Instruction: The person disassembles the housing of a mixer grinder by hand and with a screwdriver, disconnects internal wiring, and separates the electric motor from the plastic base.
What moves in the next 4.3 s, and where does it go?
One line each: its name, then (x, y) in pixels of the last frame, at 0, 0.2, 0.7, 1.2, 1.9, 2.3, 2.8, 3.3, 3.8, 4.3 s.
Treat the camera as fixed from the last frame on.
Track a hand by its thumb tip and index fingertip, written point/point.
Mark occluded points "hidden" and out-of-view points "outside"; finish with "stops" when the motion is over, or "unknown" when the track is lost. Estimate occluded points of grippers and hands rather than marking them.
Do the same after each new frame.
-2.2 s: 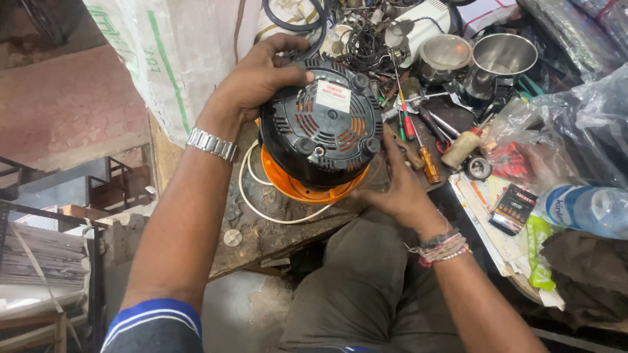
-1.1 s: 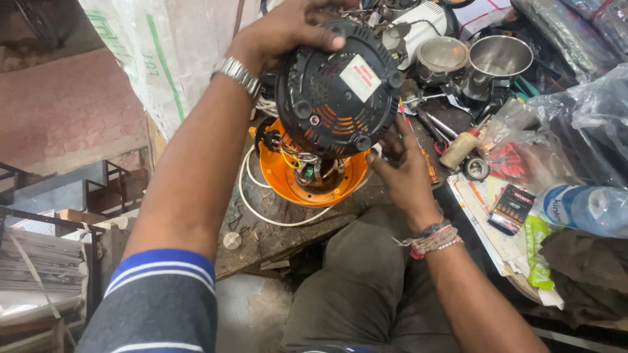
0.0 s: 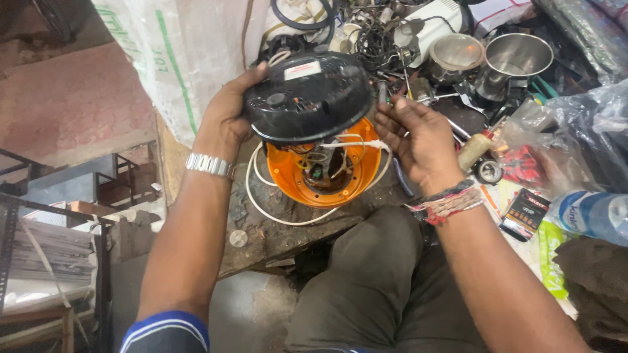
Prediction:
black round vented base cover: (308, 98) (295, 109) (292, 99) (298, 104) (299, 102) (277, 92) (296, 97) (294, 94) (231, 82) (200, 182)
orange mixer grinder housing with motor: (323, 165) (323, 165) (312, 166) (310, 167) (310, 169) (316, 157) (314, 163) (318, 161) (321, 153) (321, 153)
left hand: (264, 63)/(273, 67) (245, 89)/(255, 89) (241, 89)/(249, 83) (248, 92)/(256, 88) (246, 93)/(253, 90) (223, 91)/(233, 86) (241, 91)/(248, 88) (237, 89)/(243, 81) (165, 88)/(177, 76) (161, 196)/(168, 188)
right hand: (402, 105)/(393, 102) (355, 129)/(351, 115) (348, 127)/(341, 114) (326, 122)/(321, 129) (321, 124)/(314, 123) (330, 132)/(326, 139) (317, 126)/(313, 121) (318, 125)/(314, 125) (370, 140)/(379, 104) (447, 264)/(458, 248)

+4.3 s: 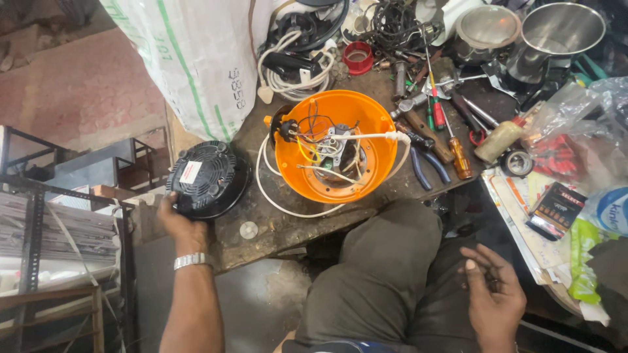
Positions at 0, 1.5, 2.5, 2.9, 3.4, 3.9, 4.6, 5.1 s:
black round vented base cover: (208, 180) (213, 196) stops
orange mixer grinder housing with motor: (336, 146) (336, 146) (350, 146) (371, 122) (376, 131) (368, 125) stops
white power cord with plug: (271, 201) (271, 201) (271, 201) (271, 201) (271, 201) (289, 204) (284, 189) (274, 171)
left hand: (169, 195)/(176, 186) (337, 210)/(291, 181) (349, 217)/(327, 178) (345, 191)/(339, 152) (339, 208)/(331, 184) (277, 154)/(275, 150) (277, 140)/(272, 139) (251, 148)/(243, 139)
right hand: (469, 262)/(480, 245) outside/(488, 338) (410, 147)/(408, 129) (424, 146)/(432, 118) (440, 108)/(445, 92) (410, 118)/(420, 92) (409, 119)/(411, 97) (411, 120)/(422, 91)

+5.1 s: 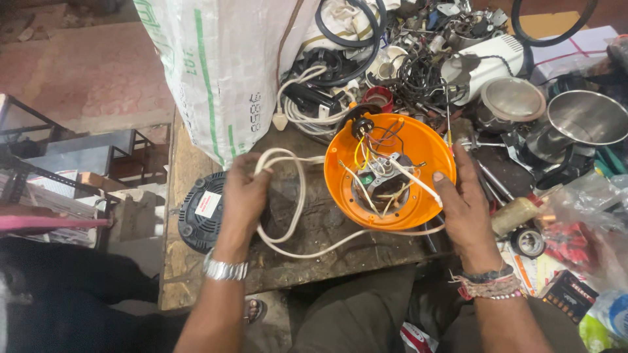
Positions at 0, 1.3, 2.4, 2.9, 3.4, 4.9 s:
orange mixer grinder housing with motor: (390, 172) (372, 180) (368, 178) (380, 177) (377, 179) (373, 179)
left hand: (269, 171)/(263, 159) (315, 160)/(322, 144) (326, 164)/(315, 159) (320, 148)/(319, 143) (336, 148)/(320, 124) (303, 146)/(293, 120)
right hand: (439, 178)/(455, 149) (436, 209)/(448, 179) (388, 204)/(377, 187) (367, 235)/(367, 218) (373, 253)/(365, 230) (443, 182)/(453, 160)

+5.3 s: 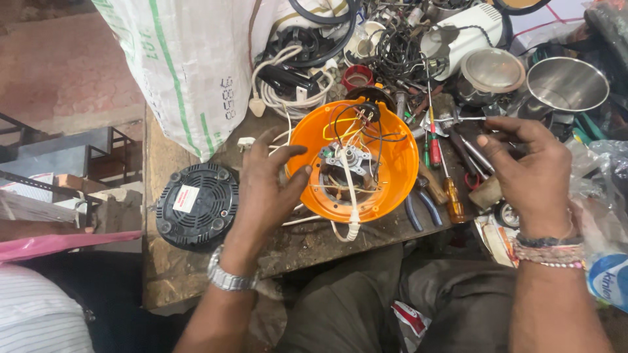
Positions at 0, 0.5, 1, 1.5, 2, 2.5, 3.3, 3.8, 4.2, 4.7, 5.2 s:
large dark-handled screwdriver: hidden hidden hidden hidden hidden hidden hidden hidden (436, 137) (510, 142) (418, 137)
left hand: (304, 165)/(294, 138) (301, 171)/(295, 156) (233, 149)/(239, 146) (209, 146)/(223, 153) (215, 142)/(212, 149) (208, 138)/(199, 143) (178, 136)/(179, 143) (314, 170)/(303, 152) (329, 168)/(327, 142) (337, 180)/(327, 141) (331, 182)/(337, 136)
right hand: (480, 140)/(489, 122) (433, 163)/(434, 143) (444, 153)/(447, 133) (493, 126)/(494, 116) (482, 130)/(485, 121) (474, 134)/(476, 123) (438, 160)/(441, 147) (401, 174)/(412, 163) (427, 147)/(444, 124) (563, 96)/(554, 73) (449, 105)/(438, 98)

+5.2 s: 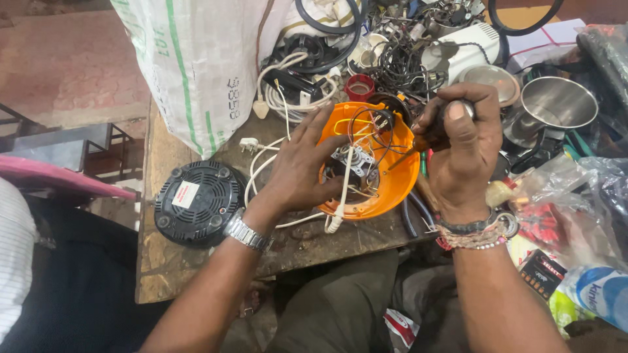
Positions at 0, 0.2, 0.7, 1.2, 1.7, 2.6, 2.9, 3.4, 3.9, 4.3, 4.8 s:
large dark-handled screwdriver: (427, 139) (430, 146) (414, 141) (404, 140) (401, 140) (408, 138) (399, 134) (407, 135) stops
left hand: (338, 182)/(346, 138) (338, 185)/(347, 143) (339, 185)/(348, 145) (338, 184)/(349, 141) (336, 187)/(346, 144) (338, 185)/(348, 141) (338, 185)/(347, 142) (338, 185)/(347, 142) (339, 186)/(348, 142) (338, 187)/(347, 142) (330, 222)/(321, 198)
right hand: (457, 110)/(446, 105) (467, 113)/(446, 110) (440, 95)/(425, 98) (420, 87)/(411, 107) (422, 84)/(404, 100) (410, 107)/(454, 115) (389, 134)/(376, 100) (396, 125)/(406, 92) (414, 102)/(450, 100) (401, 110)/(416, 97) (389, 137)/(394, 97)

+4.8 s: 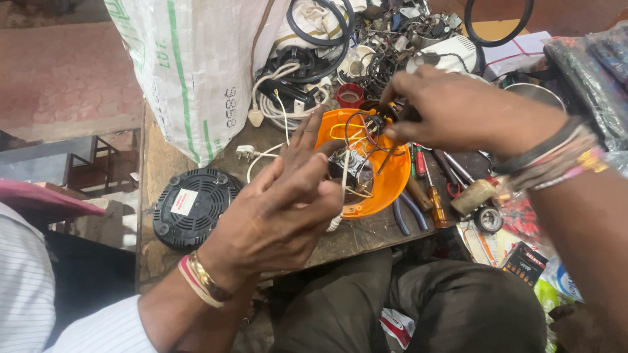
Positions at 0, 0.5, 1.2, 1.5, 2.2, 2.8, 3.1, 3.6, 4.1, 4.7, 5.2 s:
orange mixer grinder housing with motor: (353, 163) (353, 162) (360, 173) (359, 175) (354, 171) (358, 172) (359, 171) (357, 166) (357, 163) (349, 167) (348, 167)
large dark-handled screwdriver: (402, 133) (408, 126) (422, 189) (406, 197) (376, 193) (390, 194) (390, 192) (374, 196) (371, 184) (365, 176) (361, 183)
left hand: (334, 217)/(326, 195) (333, 179)/(338, 143) (329, 195)/(345, 159) (326, 193)/(344, 163) (330, 189)/(343, 154) (326, 189)/(344, 159) (326, 192)/(343, 161) (331, 187)/(344, 153) (336, 180)/(340, 138) stops
right hand: (386, 137)/(387, 100) (403, 127)/(414, 71) (417, 197)/(439, 147) (397, 208)/(412, 163) (368, 204)/(357, 167) (385, 205)/(384, 161) (385, 206)/(383, 162) (359, 216)/(359, 173) (381, 164)/(369, 162) (379, 140)/(364, 137) (358, 173)/(371, 154)

